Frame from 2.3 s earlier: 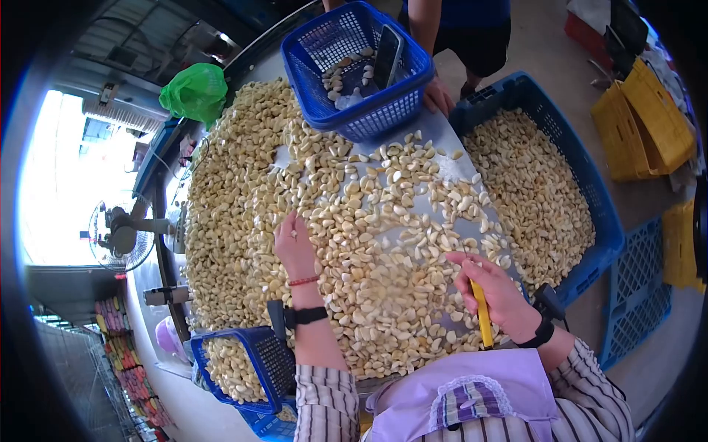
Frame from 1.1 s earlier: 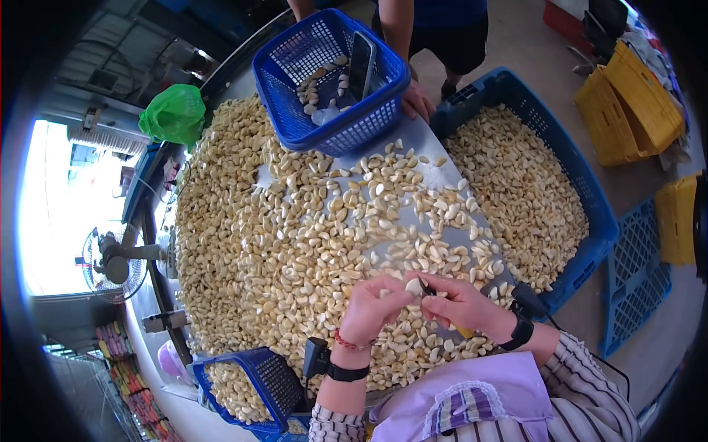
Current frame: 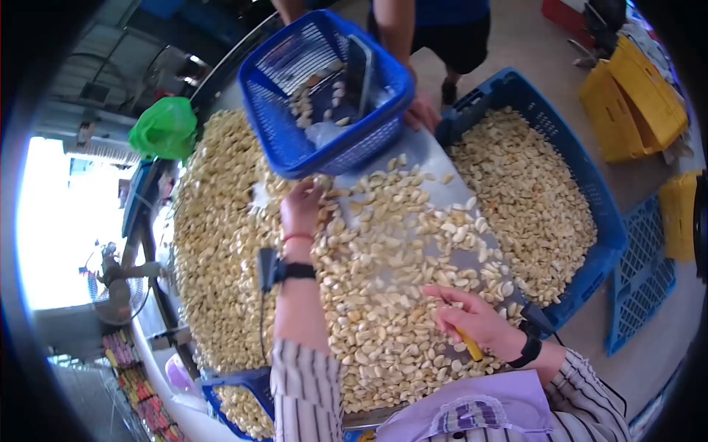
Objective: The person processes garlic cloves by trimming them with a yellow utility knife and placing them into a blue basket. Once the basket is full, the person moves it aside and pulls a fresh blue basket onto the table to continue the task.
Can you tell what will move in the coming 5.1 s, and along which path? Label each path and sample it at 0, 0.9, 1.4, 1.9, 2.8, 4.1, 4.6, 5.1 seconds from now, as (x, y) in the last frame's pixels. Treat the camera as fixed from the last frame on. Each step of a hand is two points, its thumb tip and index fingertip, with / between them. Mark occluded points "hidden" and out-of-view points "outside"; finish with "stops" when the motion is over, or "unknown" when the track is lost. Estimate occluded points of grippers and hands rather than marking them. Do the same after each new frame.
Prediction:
yellow utility knife: (462, 333) (463, 340) (481, 351) (455, 350) (501, 342) (499, 372) (531, 345) (493, 345)
left hand: (314, 186)/(309, 187) (421, 320)/(419, 332) (297, 381)/(309, 376) (260, 405)/(245, 404) (414, 381)/(425, 369) (465, 373)/(460, 369) (451, 300)/(437, 288) (460, 339)/(455, 328)
right hand: (438, 312)/(424, 289) (442, 354)/(439, 294) (461, 322)/(447, 290) (428, 365)/(414, 340) (487, 342)/(484, 316) (477, 382)/(468, 343) (522, 320)/(509, 292) (477, 357)/(470, 306)

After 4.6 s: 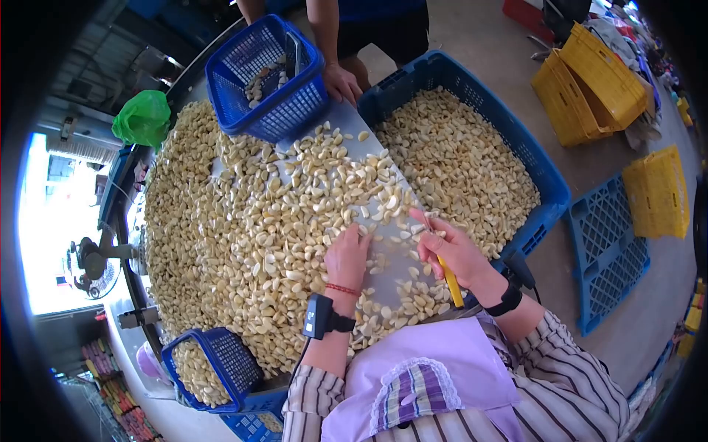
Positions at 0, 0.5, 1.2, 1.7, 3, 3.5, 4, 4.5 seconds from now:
yellow utility knife: (445, 267) (395, 259) (408, 278) (403, 270) (385, 278) (353, 259) (352, 290) (362, 311)
garlic clove: hidden hidden hidden hidden hidden (295, 231) (328, 269) hidden
left hand: (368, 237)/(355, 228) (364, 256)/(359, 247) (276, 248)/(284, 238) (329, 250)/(337, 228) (253, 210)/(250, 205) (289, 239)/(292, 230) (319, 279)/(318, 271) (287, 313)/(287, 308)
right hand: (424, 235)/(413, 216) (375, 266)/(370, 224) (377, 255)/(366, 232) (377, 246)/(367, 231) (358, 251)/(349, 248) (330, 265)/(330, 228) (332, 302)/(320, 249) (328, 309)/(313, 280)

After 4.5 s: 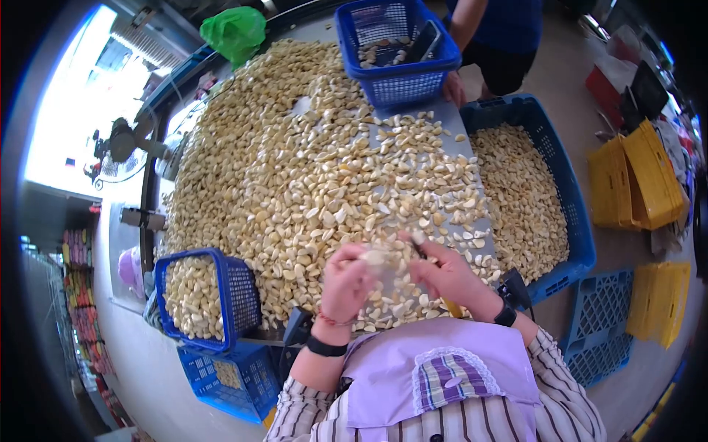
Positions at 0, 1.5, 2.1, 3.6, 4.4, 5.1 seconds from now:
yellow utility knife: (439, 282) (428, 279) (453, 267) (452, 265) (438, 274) (468, 265)
left hand: (362, 260)/(364, 256) (338, 269)/(337, 260) (321, 211)/(330, 206) (347, 203)/(349, 201) (400, 252)/(402, 245) (399, 217)/(400, 214)
right hand: (409, 269)/(400, 238) (402, 253)/(395, 234) (439, 229)/(430, 214) (436, 233)/(432, 220) (412, 260)/(410, 225) (461, 226)/(454, 209)

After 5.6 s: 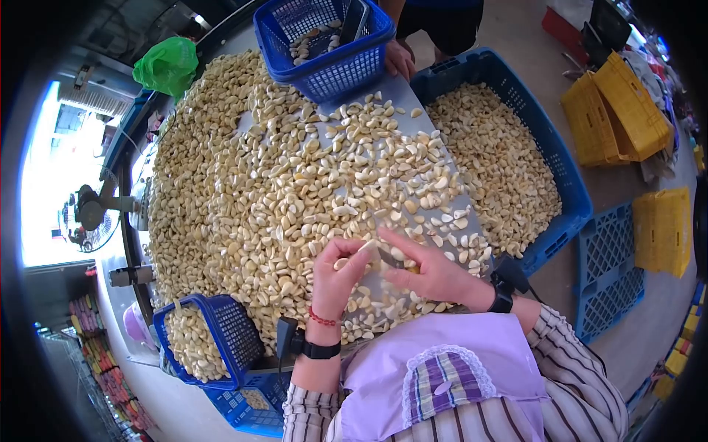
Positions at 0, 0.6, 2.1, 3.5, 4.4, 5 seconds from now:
yellow utility knife: (412, 273) (393, 290) (465, 231) (375, 307) (386, 273) (414, 278)
left hand: (364, 254)/(364, 244) (172, 315)/(169, 321) (176, 335)/(170, 326) (350, 309)/(334, 309) (304, 259)/(312, 261) (309, 259)/(313, 262)
right hand: (390, 274)/(383, 231) (377, 305)/(365, 256) (436, 214)/(434, 184) (358, 322)/(334, 287) (369, 280)/(356, 246) (381, 255)/(365, 244)

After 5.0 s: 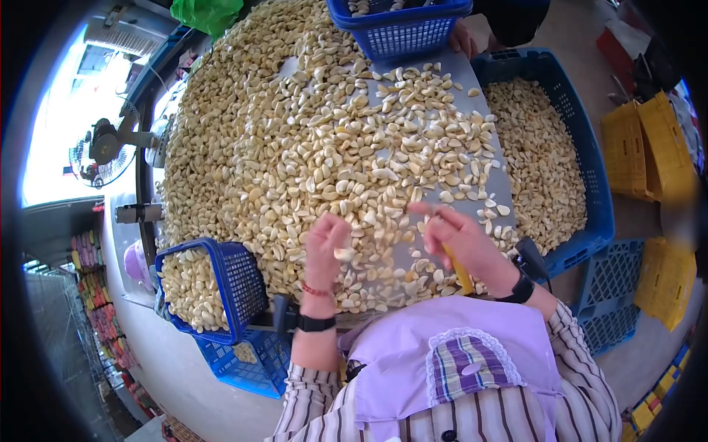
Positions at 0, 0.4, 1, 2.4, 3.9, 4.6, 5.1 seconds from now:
yellow utility knife: (454, 259) (462, 245) (454, 240) (481, 246) (484, 234) (479, 192) (507, 212)
left hand: (344, 218)/(345, 222) (273, 181)/(278, 173) (351, 193)/(348, 189) (410, 180)/(410, 177) (369, 162)/(373, 154) (340, 232)/(338, 218) (379, 240)/(371, 227)
right hand: (426, 228)/(409, 213) (447, 202)/(431, 193) (436, 214)/(427, 196) (473, 210)/(462, 183) (478, 194)/(466, 179) (458, 187)/(449, 167) (489, 208)/(492, 182)

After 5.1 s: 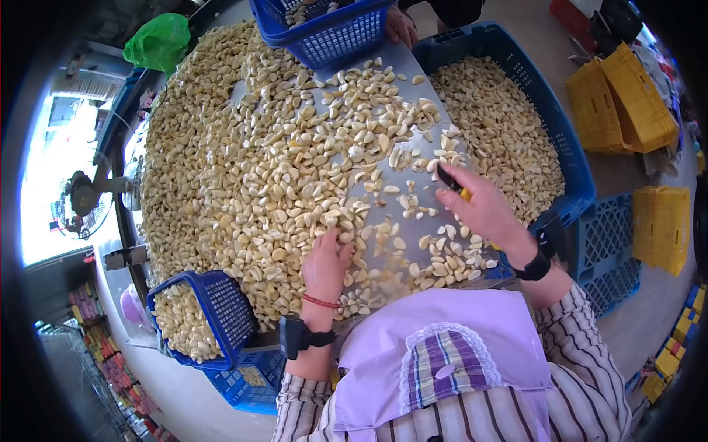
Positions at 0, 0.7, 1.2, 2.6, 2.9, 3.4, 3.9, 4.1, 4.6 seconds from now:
yellow utility knife: (465, 193) (415, 245) (444, 232) (436, 228) (420, 244) (433, 247) (431, 244) (429, 245) (435, 242)
left hand: (347, 245)/(336, 234) (351, 268)/(357, 264) (317, 201)/(306, 195) (369, 223)/(372, 221) (383, 238)/(382, 231) (183, 294)/(183, 289) (262, 297)/(232, 290) (270, 279)/(255, 292) (271, 286)/(247, 286)
right hand: (444, 193)/(444, 166) (393, 263)/(374, 228) (418, 209)/(408, 187) (413, 226)/(407, 191) (398, 255)/(382, 212) (405, 218)/(394, 194) (407, 209)/(396, 193) (403, 213)/(392, 199) (413, 205)/(399, 196)

